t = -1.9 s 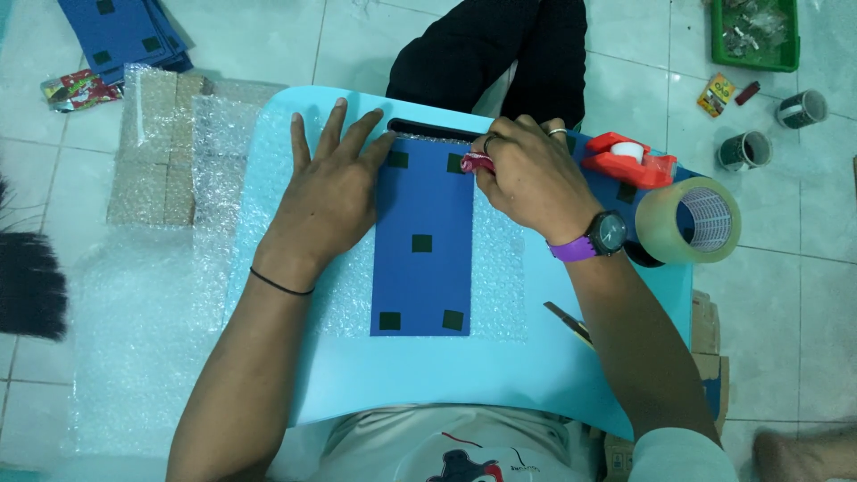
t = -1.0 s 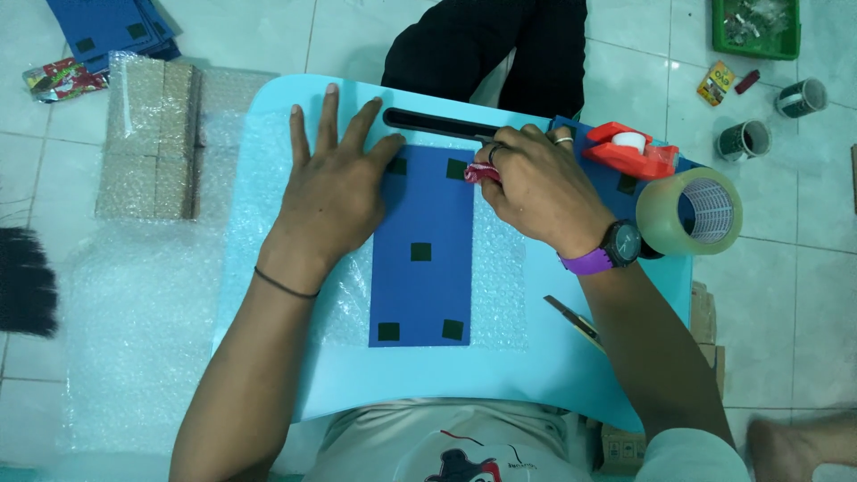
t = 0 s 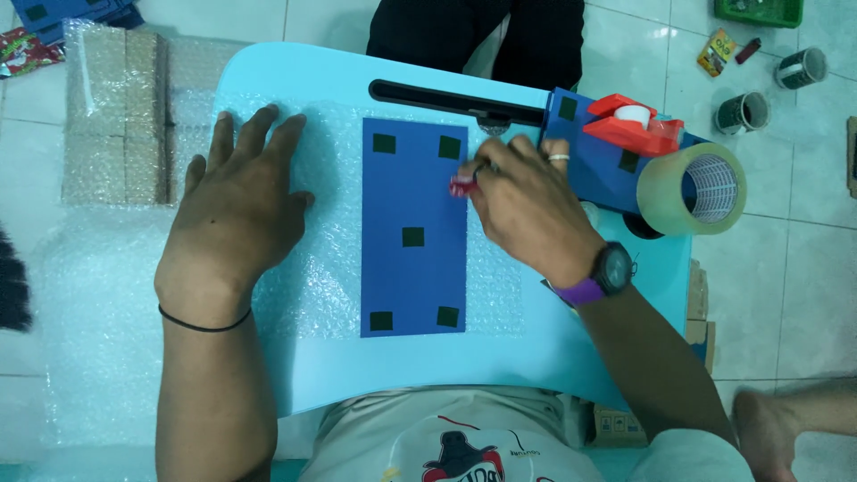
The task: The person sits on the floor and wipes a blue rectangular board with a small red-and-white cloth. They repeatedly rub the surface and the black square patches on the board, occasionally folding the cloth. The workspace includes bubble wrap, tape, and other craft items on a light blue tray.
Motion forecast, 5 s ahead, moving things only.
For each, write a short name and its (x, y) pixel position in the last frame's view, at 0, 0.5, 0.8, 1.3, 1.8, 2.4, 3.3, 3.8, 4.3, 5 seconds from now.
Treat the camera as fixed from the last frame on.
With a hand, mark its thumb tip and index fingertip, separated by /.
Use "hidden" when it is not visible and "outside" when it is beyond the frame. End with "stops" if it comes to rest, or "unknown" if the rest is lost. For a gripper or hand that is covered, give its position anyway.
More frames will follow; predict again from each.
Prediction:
red-and-white cloth: (462, 185) (445, 177) (450, 242) (445, 216) (430, 207) (425, 225) (431, 221) (416, 247) (425, 253) (408, 216)
left hand: (298, 195)/(294, 119) (301, 196)/(296, 118) (321, 184)/(299, 120) (332, 182)/(314, 119) (322, 176)/(340, 129) (318, 178)/(338, 127) unknown
right hand: (468, 188)/(465, 190) (454, 179)/(449, 166) (472, 248)/(449, 240) (475, 218)/(450, 217) (451, 208)/(445, 206) (437, 225)/(440, 227) (449, 224)/(435, 224) (445, 244)/(424, 239) (439, 253)/(433, 240) (433, 221)/(417, 212)

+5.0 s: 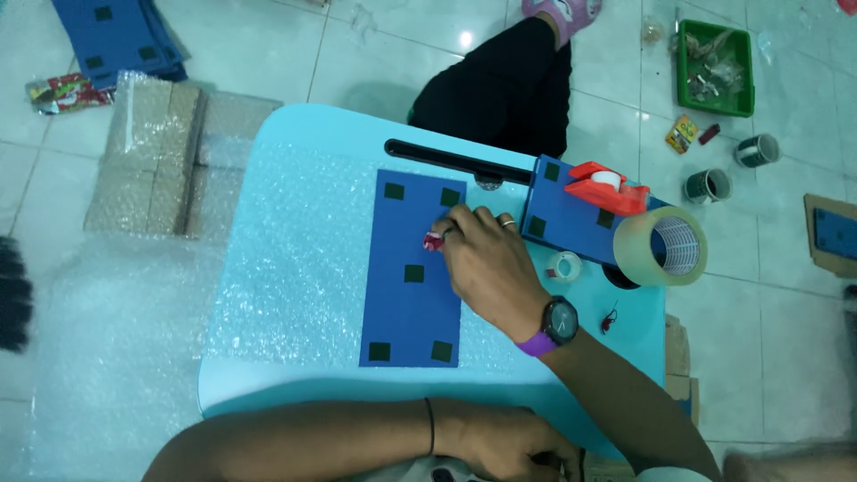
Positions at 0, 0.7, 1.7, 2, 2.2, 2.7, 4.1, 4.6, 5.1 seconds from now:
red-and-white cloth: (433, 241) (437, 273) (443, 238) (439, 252) (425, 227) (419, 258) (385, 186) (404, 164) (422, 203)
left hand: (562, 473)/outside (552, 480)/outside outside/(579, 477) outside outside outside outside stops
right hand: (455, 247)/(441, 238) (469, 275)/(446, 267) (472, 241)/(453, 235) (472, 252)/(450, 252) (454, 228)/(439, 227) (426, 251)/(418, 252) (431, 177)/(432, 175) (419, 170)/(404, 170) (481, 191)/(488, 170)

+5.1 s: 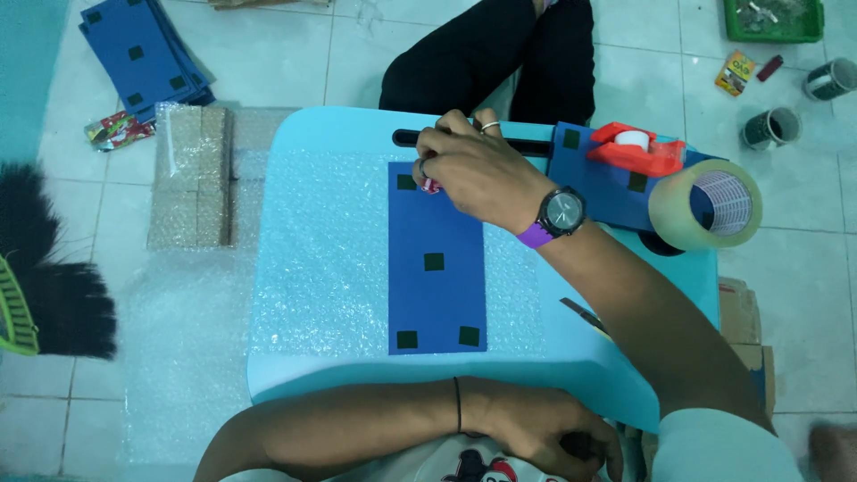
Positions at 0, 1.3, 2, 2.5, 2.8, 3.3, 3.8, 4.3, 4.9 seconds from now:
red-and-white cloth: (430, 183) (432, 223) (423, 268) (419, 286) (429, 288) (451, 234) (456, 269) (423, 309) (430, 314)
left hand: (592, 472)/(616, 478) (589, 471)/(611, 477) (590, 476)/(610, 481) (593, 467)/(613, 472) (589, 465)/(609, 468) stops
right hand: (490, 164)/(494, 140) (447, 229)/(439, 221) (439, 263)/(428, 259) (445, 276)/(432, 276) (451, 282)/(449, 286) (470, 231)/(461, 228) (478, 263)/(466, 261) (439, 305)/(439, 302) (451, 300)/(441, 312)

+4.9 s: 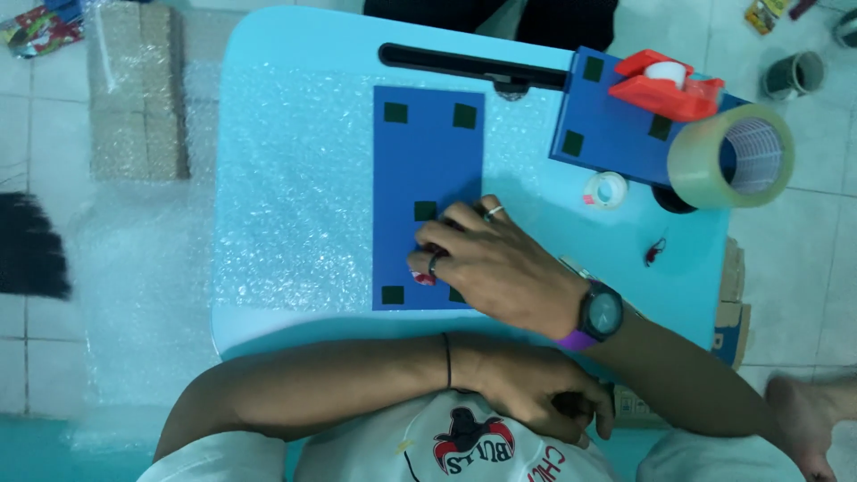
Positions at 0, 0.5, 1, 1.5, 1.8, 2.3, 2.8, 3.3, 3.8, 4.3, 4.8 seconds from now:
red-and-white cloth: (424, 276) (434, 273) (404, 284) (426, 315) (421, 323) (383, 330) (471, 282) (458, 306) (494, 265) (450, 317) (497, 278)
left hand: (586, 438)/(605, 437) (583, 439)/(601, 440) (583, 440)/(600, 440) (582, 435)/(603, 435) (580, 437)/(601, 436) (582, 437)/(601, 436) (581, 439)/(600, 439) (583, 441)/(601, 441) (393, 391)/(437, 389) (421, 154)/(381, 77) (428, 150)/(395, 73)
right hand: (449, 260)/(437, 274) (454, 264)/(443, 272) (422, 273)/(410, 282) (437, 305)/(427, 310) (429, 312)/(431, 319) (392, 317)/(413, 319) (478, 289)/(466, 268) (466, 306)/(468, 305) (502, 278)/(486, 253) (468, 325)/(460, 307) (503, 293)/(496, 256)

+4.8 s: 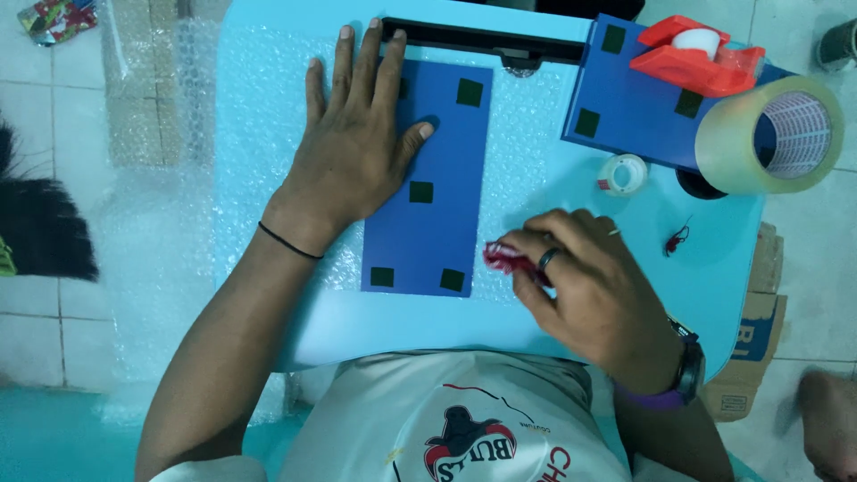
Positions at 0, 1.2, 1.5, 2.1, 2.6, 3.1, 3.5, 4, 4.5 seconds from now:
red-and-white cloth: (506, 258) (448, 237) (450, 238) (473, 235) (458, 251) (540, 181) (533, 203) (555, 177) (561, 158)
left hand: (435, 121)/(399, 37) (366, 137)/(409, 75) (369, 142)/(408, 78) (381, 135)/(408, 79) (386, 138)/(408, 85) (474, 196)/(484, 108) (522, 227)/(538, 182) (567, 193)/(572, 161) (553, 158)/(578, 155)
right hand: (512, 274)/(505, 235) (466, 230)/(460, 229) (468, 237)/(461, 228) (490, 236)/(479, 230) (473, 243)/(468, 243) (552, 204)/(573, 160) (535, 241)/(558, 176) (563, 201)/(570, 136) (545, 186)/(588, 136)

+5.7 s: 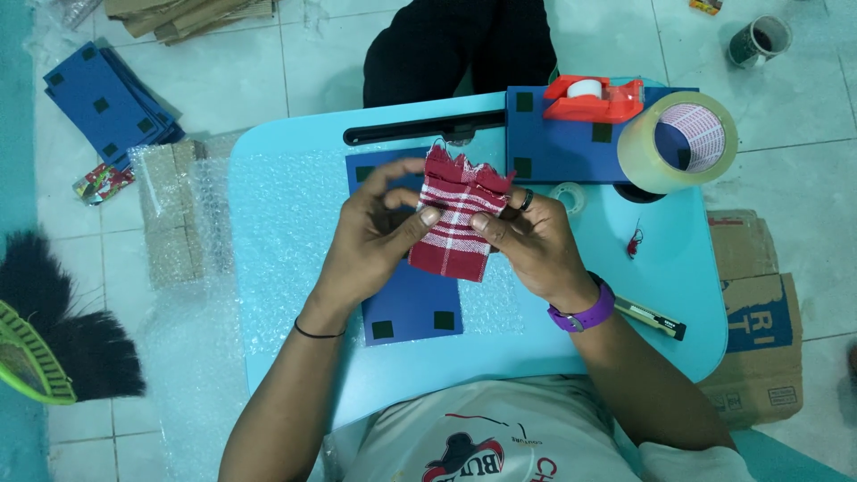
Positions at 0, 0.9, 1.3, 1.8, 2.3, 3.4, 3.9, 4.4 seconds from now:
red-and-white cloth: (458, 214) (462, 239) (472, 207) (408, 210) (399, 208) (357, 208) (382, 158) (387, 173)
left hand: (441, 217)/(435, 172) (427, 227)/(453, 224) (396, 212)/(418, 192) (298, 179)/(323, 148) (312, 193)/(330, 160) (304, 217)/(312, 168) (323, 215)/(328, 172) (324, 211)/(333, 171)
right hand: (470, 216)/(466, 198) (511, 228)/(474, 196) (480, 214)/(469, 187) (439, 250)/(400, 212) (414, 230)/(385, 202) (365, 222)/(367, 225) (403, 170)/(390, 166) (406, 184)/(393, 184)

